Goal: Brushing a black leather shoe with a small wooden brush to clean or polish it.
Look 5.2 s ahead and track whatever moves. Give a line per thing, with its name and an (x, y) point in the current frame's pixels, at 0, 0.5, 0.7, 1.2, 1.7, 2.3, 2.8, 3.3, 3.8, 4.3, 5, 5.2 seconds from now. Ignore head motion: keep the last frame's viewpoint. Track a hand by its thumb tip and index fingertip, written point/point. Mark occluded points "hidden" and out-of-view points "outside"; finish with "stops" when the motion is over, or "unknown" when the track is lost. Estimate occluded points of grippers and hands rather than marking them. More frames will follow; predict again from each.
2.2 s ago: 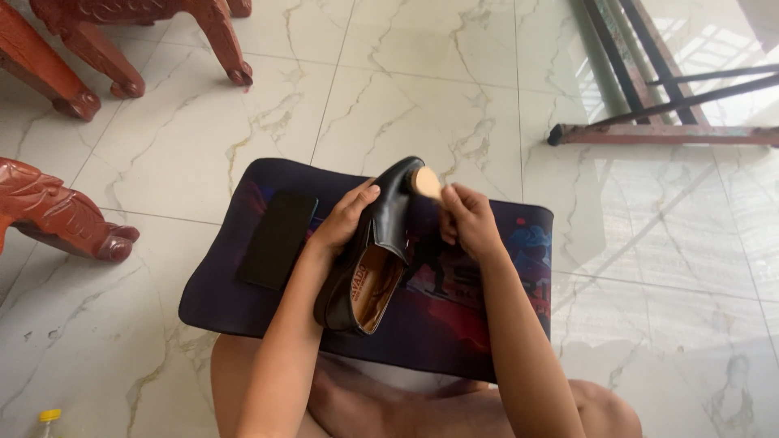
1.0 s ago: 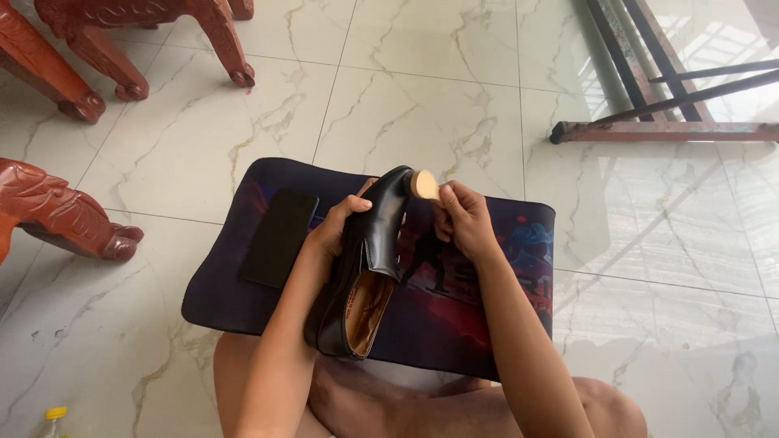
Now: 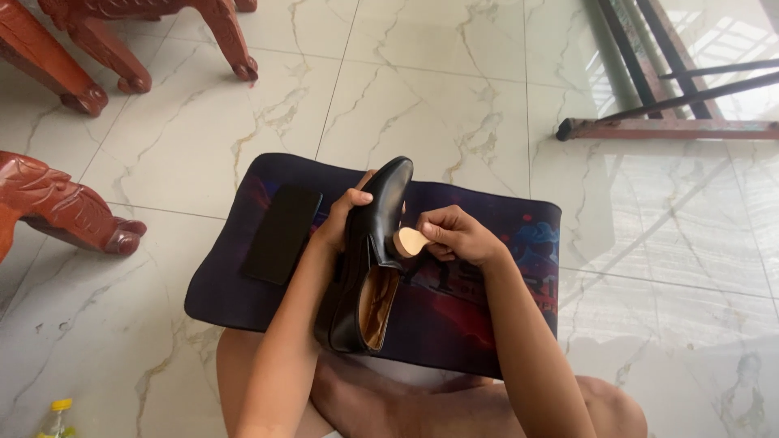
black leather shoe: (368, 255) (370, 255) (370, 257) (371, 252) (379, 253) (389, 263) (389, 262) (388, 262) (389, 260) (393, 260) (390, 247) (392, 245)
small wooden brush: (413, 241) (420, 199) (417, 202) (412, 232) (416, 192) (423, 192) (423, 229) (420, 237) (422, 211) (426, 195) (421, 241) (422, 219)
left hand: (376, 194)/(396, 167) (373, 192)/(387, 174) (375, 191)/(387, 173) (380, 189)/(393, 175) (377, 191)/(386, 178) (389, 191)/(395, 182) (387, 181)/(399, 182) (386, 181)/(400, 180) (392, 192)/(400, 182) (393, 191)/(393, 182) (398, 198)/(382, 165) (399, 199)/(379, 166)
right hand: (420, 225)/(430, 244) (440, 191)/(438, 213) (434, 193)/(435, 215) (421, 218)/(428, 238) (435, 189)/(433, 214) (441, 188)/(439, 211) (433, 212)/(440, 231) (428, 220)/(438, 235) (438, 200)/(438, 219) (447, 187)/(445, 210) (431, 221)/(436, 234) (438, 204)/(440, 221)

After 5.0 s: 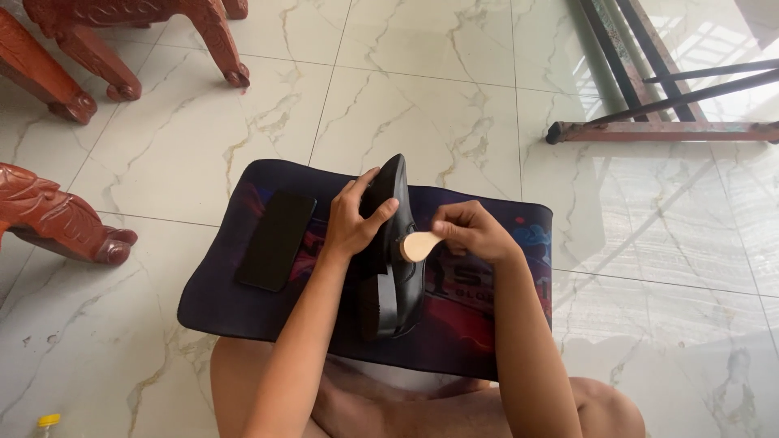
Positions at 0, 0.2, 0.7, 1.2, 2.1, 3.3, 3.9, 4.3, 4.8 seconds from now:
black leather shoe: (391, 251) (392, 249) (391, 249) (390, 247) (389, 242) (387, 235) stops
small wooden brush: (421, 245) (423, 222) (425, 201) (423, 220) (422, 235) (430, 269) (427, 240) (425, 237) (422, 217)
left hand: (398, 202)/(381, 169) (399, 203)/(377, 169) (398, 199)/(375, 171) (397, 198)/(376, 171) (396, 190)/(365, 171) (386, 182)/(355, 165) stops
right hand: (431, 225)/(436, 237) (438, 207)/(440, 224) (444, 191)/(445, 217) (439, 206)/(442, 223) (433, 215)/(441, 234) (437, 245)/(452, 260) (436, 222)/(448, 241) (434, 218)/(447, 238) (440, 203)/(447, 226)

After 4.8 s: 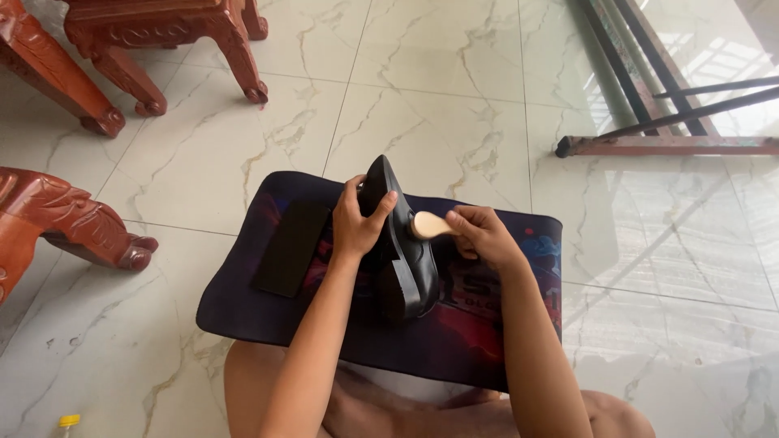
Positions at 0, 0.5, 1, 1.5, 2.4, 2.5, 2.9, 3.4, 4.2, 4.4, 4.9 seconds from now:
small wooden brush: (431, 225) (431, 230) (434, 231) (433, 225) (433, 216) (430, 242) (431, 223) (431, 238) (423, 227) (424, 236) (426, 220)
left hand: (399, 192)/(368, 176) (399, 192)/(370, 175) (398, 193)/(370, 175) (398, 193)/(370, 176) (399, 194)/(371, 176) (399, 195)/(372, 177) (400, 195)/(371, 178) (400, 196)/(371, 179) (405, 208)/(387, 184) (407, 210)/(391, 185) (408, 212)/(397, 186)
right hand: (449, 211)/(455, 233) (446, 215)/(453, 237) (452, 214)/(450, 231) (452, 210)/(453, 230) (453, 203)/(453, 223) (443, 224)/(449, 243) (449, 208)/(453, 230) (444, 216)/(449, 234) (439, 221)/(443, 238) (438, 227)/(442, 247) (439, 217)/(445, 241)

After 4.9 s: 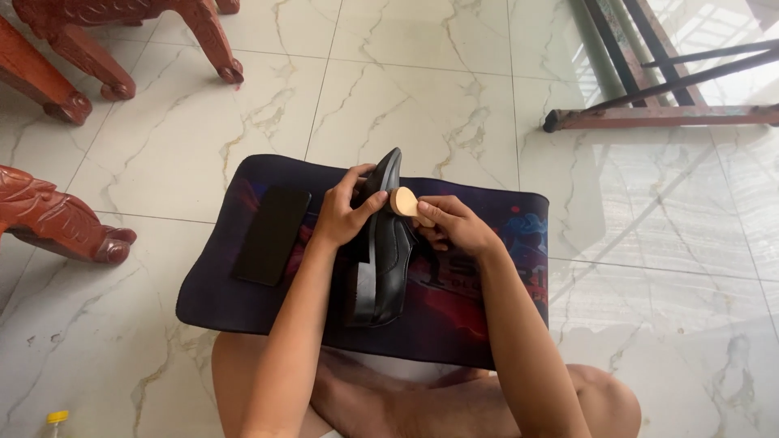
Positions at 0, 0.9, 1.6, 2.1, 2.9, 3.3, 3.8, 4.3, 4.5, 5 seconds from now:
black leather shoe: (379, 241) (373, 249) (370, 251) (367, 250) stops
small wooden brush: (407, 203) (415, 187) (413, 195) (408, 209) (414, 190) (405, 219) (408, 208) (417, 174) (405, 212) (411, 198)
left hand: (388, 195)/(377, 168) (385, 202)/(393, 175) (388, 207)/(394, 176) (382, 207)/(390, 179) (381, 210)/(393, 176) (376, 210)/(390, 178) (379, 213)/(391, 180) (378, 213)/(388, 179) (376, 203)/(386, 175) (377, 206)/(388, 171)
right hand: (419, 199)/(426, 224) (428, 192)/(433, 219) (427, 196)/(425, 218) (419, 210)/(423, 232) (428, 195)/(426, 212) (415, 219)/(421, 234) (418, 207)/(423, 228) (430, 181)/(428, 205) (416, 212)/(421, 229) (422, 195)/(418, 218)

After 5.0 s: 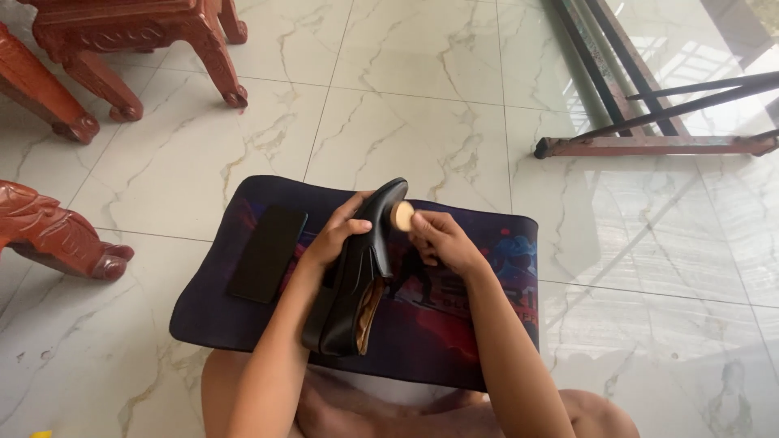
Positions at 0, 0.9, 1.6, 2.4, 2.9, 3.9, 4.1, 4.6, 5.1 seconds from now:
small wooden brush: (405, 218) (398, 228) (398, 239) (400, 227) (404, 215) (397, 246) (402, 213) (403, 207) (399, 235)
right hand: (415, 214)/(412, 237) (406, 220)/(413, 244) (403, 230)/(416, 250) (409, 219)/(413, 240) (416, 210)/(414, 230) (400, 236)/(411, 251) (414, 208)/(412, 230) (415, 202)/(412, 228) (405, 224)/(409, 245)

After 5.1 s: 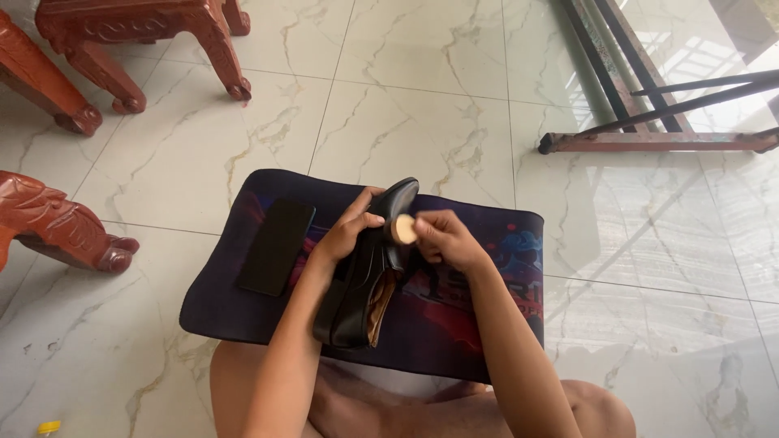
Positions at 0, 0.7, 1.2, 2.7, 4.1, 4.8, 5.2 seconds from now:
small wooden brush: (408, 230) (422, 192) (412, 210) (411, 206) (410, 212) (407, 249) (409, 209)
left hand: (386, 221)/(393, 196) (385, 223)/(399, 181) (384, 220)/(398, 188) (384, 214)/(390, 194) stops
right hand: (414, 219)/(418, 240) (437, 191)/(428, 216) (426, 205)/(423, 227) (424, 204)/(423, 230) (426, 208)/(425, 232) (412, 236)/(423, 255) (424, 206)/(424, 231)

